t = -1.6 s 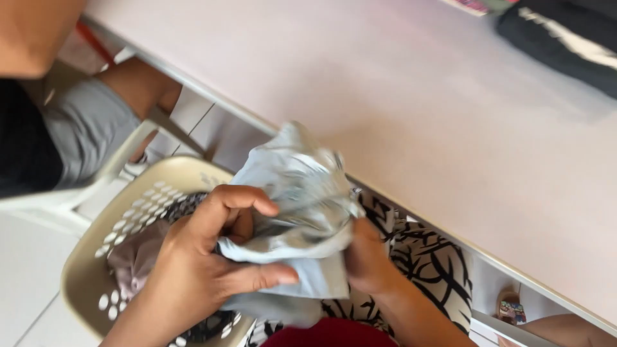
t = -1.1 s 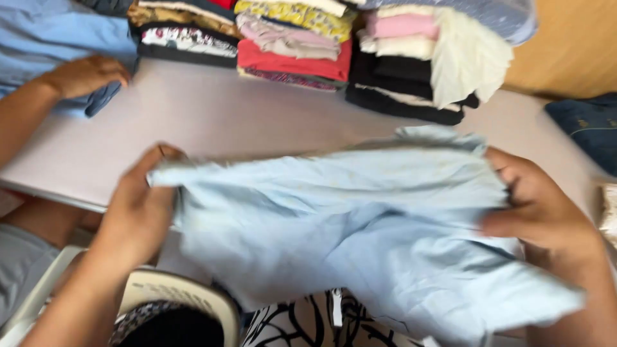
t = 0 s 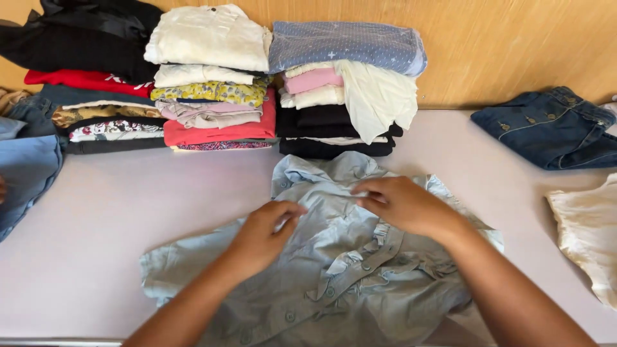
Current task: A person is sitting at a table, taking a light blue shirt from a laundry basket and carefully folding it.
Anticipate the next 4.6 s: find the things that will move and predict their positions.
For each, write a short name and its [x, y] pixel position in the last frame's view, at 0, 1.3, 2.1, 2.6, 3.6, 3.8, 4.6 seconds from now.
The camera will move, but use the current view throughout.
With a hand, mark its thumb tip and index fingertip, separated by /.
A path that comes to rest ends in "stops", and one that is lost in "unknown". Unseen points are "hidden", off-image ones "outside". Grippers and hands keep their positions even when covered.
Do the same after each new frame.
light blue ruffled button-up shirt: [333, 260] [267, 253] [262, 242] [258, 249] [257, 259] [260, 257] [257, 263]
left hand: [300, 223]/[306, 216] [234, 217]/[197, 221] [298, 186]/[300, 162] [284, 178]/[264, 141] [281, 176]/[285, 164] [298, 196]/[297, 177] [235, 183]/[230, 192]
right hand: [360, 205]/[354, 199] [334, 221]/[324, 206] [317, 217]/[298, 180] [331, 202]/[325, 197] [342, 192]/[344, 190] [384, 172]/[381, 170] [411, 173]/[415, 157]

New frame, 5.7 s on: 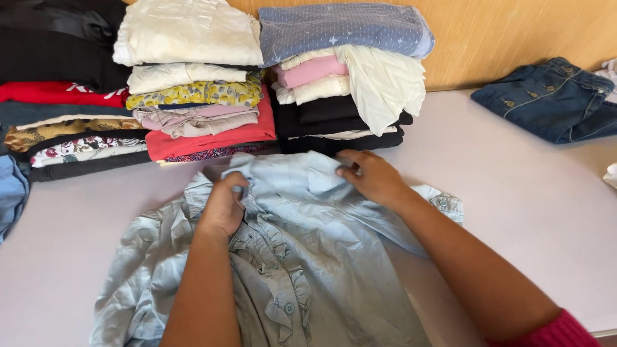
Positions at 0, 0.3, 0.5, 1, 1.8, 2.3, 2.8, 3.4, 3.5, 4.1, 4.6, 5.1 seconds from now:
light blue ruffled button-up shirt: [280, 265] [280, 263] [285, 259] [280, 264] [260, 273] [290, 274] [268, 276] [272, 263] [273, 262] [283, 268] [283, 266] [287, 259]
left hand: [251, 184]/[254, 176] [231, 176]/[236, 167] [238, 178]/[236, 167] [256, 169]/[251, 171] [194, 195]/[182, 198] [277, 187]/[283, 180] [252, 187]/[243, 171] [254, 194]/[236, 158] [262, 190]/[266, 170] [287, 223]/[255, 189] [253, 186]/[243, 175] [185, 153]/[177, 152]
right hand: [345, 172]/[340, 158] [334, 175]/[333, 173] [369, 140]/[364, 141] [366, 163]/[365, 158] [327, 250]/[295, 247] [330, 222]/[306, 234] [356, 234]/[339, 201] [384, 164]/[386, 153] [390, 173]/[389, 152] [395, 153]/[399, 150] [397, 177]/[375, 155] [407, 147]/[408, 131]

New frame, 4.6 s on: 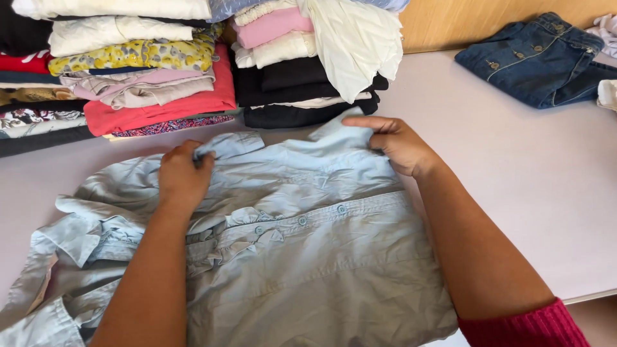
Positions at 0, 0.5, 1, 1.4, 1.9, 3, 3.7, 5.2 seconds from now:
light blue ruffled button-up shirt: [251, 246] [248, 241] [256, 248] [253, 242] [257, 242] [279, 243] [279, 249] [282, 254]
left hand: [217, 161]/[205, 149] [117, 125]/[107, 123] [196, 143]/[190, 139] [246, 169]/[229, 149] [252, 171]/[232, 151] [212, 196]/[192, 167] [188, 186]/[181, 166] [189, 188]/[189, 167]
right hand: [371, 148]/[347, 124] [381, 115]/[382, 96] [382, 138]/[368, 128] [387, 131]/[374, 123] [284, 174]/[269, 150] [338, 169]/[339, 144] [335, 160]/[333, 139] [273, 191]/[259, 173]

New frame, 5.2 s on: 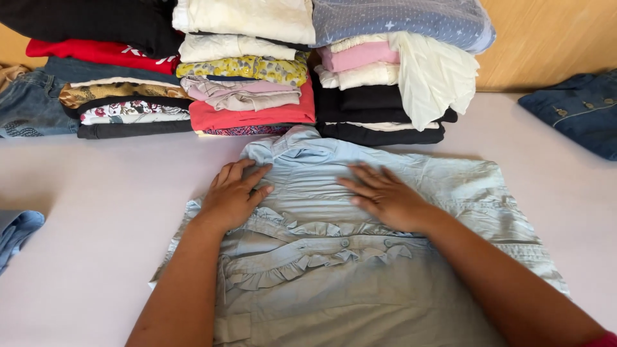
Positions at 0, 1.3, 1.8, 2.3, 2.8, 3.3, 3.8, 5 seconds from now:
light blue ruffled button-up shirt: [347, 260] [350, 251] [341, 254] [340, 248] [341, 248] [339, 255] [336, 254] [348, 250]
left hand: [270, 187]/[269, 168] [269, 188]/[268, 169] [271, 184]/[268, 171] [371, 187]/[365, 166] [332, 180]/[320, 159] [315, 172]/[313, 159] [321, 176]/[312, 160] [269, 192]/[277, 186]
right hand: [350, 200]/[335, 182] [328, 194]/[316, 176] [420, 189]/[412, 168] [411, 180]/[402, 163] [451, 172]/[453, 157] [326, 190]/[319, 169] [408, 186]/[400, 167] [436, 177]/[434, 159]

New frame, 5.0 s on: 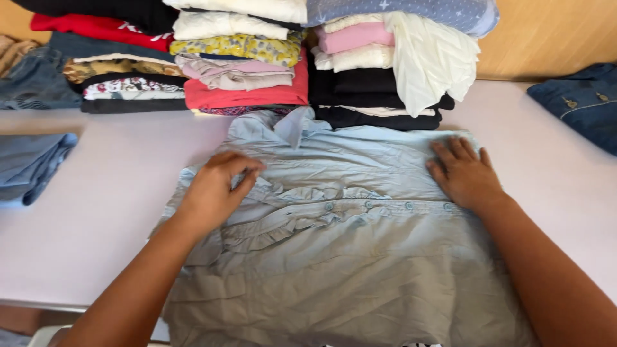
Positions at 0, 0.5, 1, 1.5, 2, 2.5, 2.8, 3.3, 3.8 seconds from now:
light blue ruffled button-up shirt: [333, 231] [335, 236] [332, 207] [328, 207] [337, 218] [348, 230] [342, 229] stops
left hand: [256, 170]/[264, 165] [248, 224]/[241, 219] [245, 167]/[248, 158] [347, 209]/[351, 197] [322, 250]/[328, 214] [278, 269]/[265, 218] [271, 266]/[257, 218] [279, 282]/[255, 221] [274, 279]/[258, 223]
right hand: [427, 165]/[428, 147] [386, 243]/[381, 205] [364, 201]/[364, 174] [383, 213]/[381, 178] [453, 264]/[438, 224] [276, 273]/[271, 232] [335, 257]/[334, 221] [428, 264]/[452, 242] [314, 246]/[316, 213]

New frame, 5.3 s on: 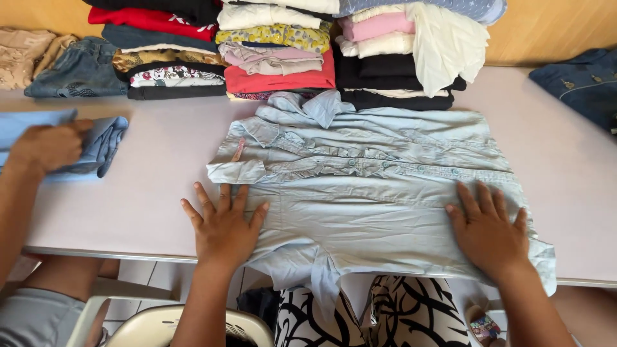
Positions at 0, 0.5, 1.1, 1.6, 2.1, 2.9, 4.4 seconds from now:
light blue ruffled button-up shirt: [371, 193] [375, 189] [384, 176] [385, 174] [391, 177] [397, 178] [383, 173]
left hand: [265, 203]/[243, 189] [269, 196]/[247, 180] [285, 147]/[281, 145] [290, 165]/[290, 155] [293, 162]/[290, 157] [344, 192]/[317, 172] [299, 158]/[307, 143]
right hand: [443, 207]/[450, 187] [314, 227]/[307, 199] [342, 176]/[330, 158] [318, 251]/[313, 225] [343, 197]/[332, 194] [344, 203]/[333, 175] [340, 261]/[322, 223]

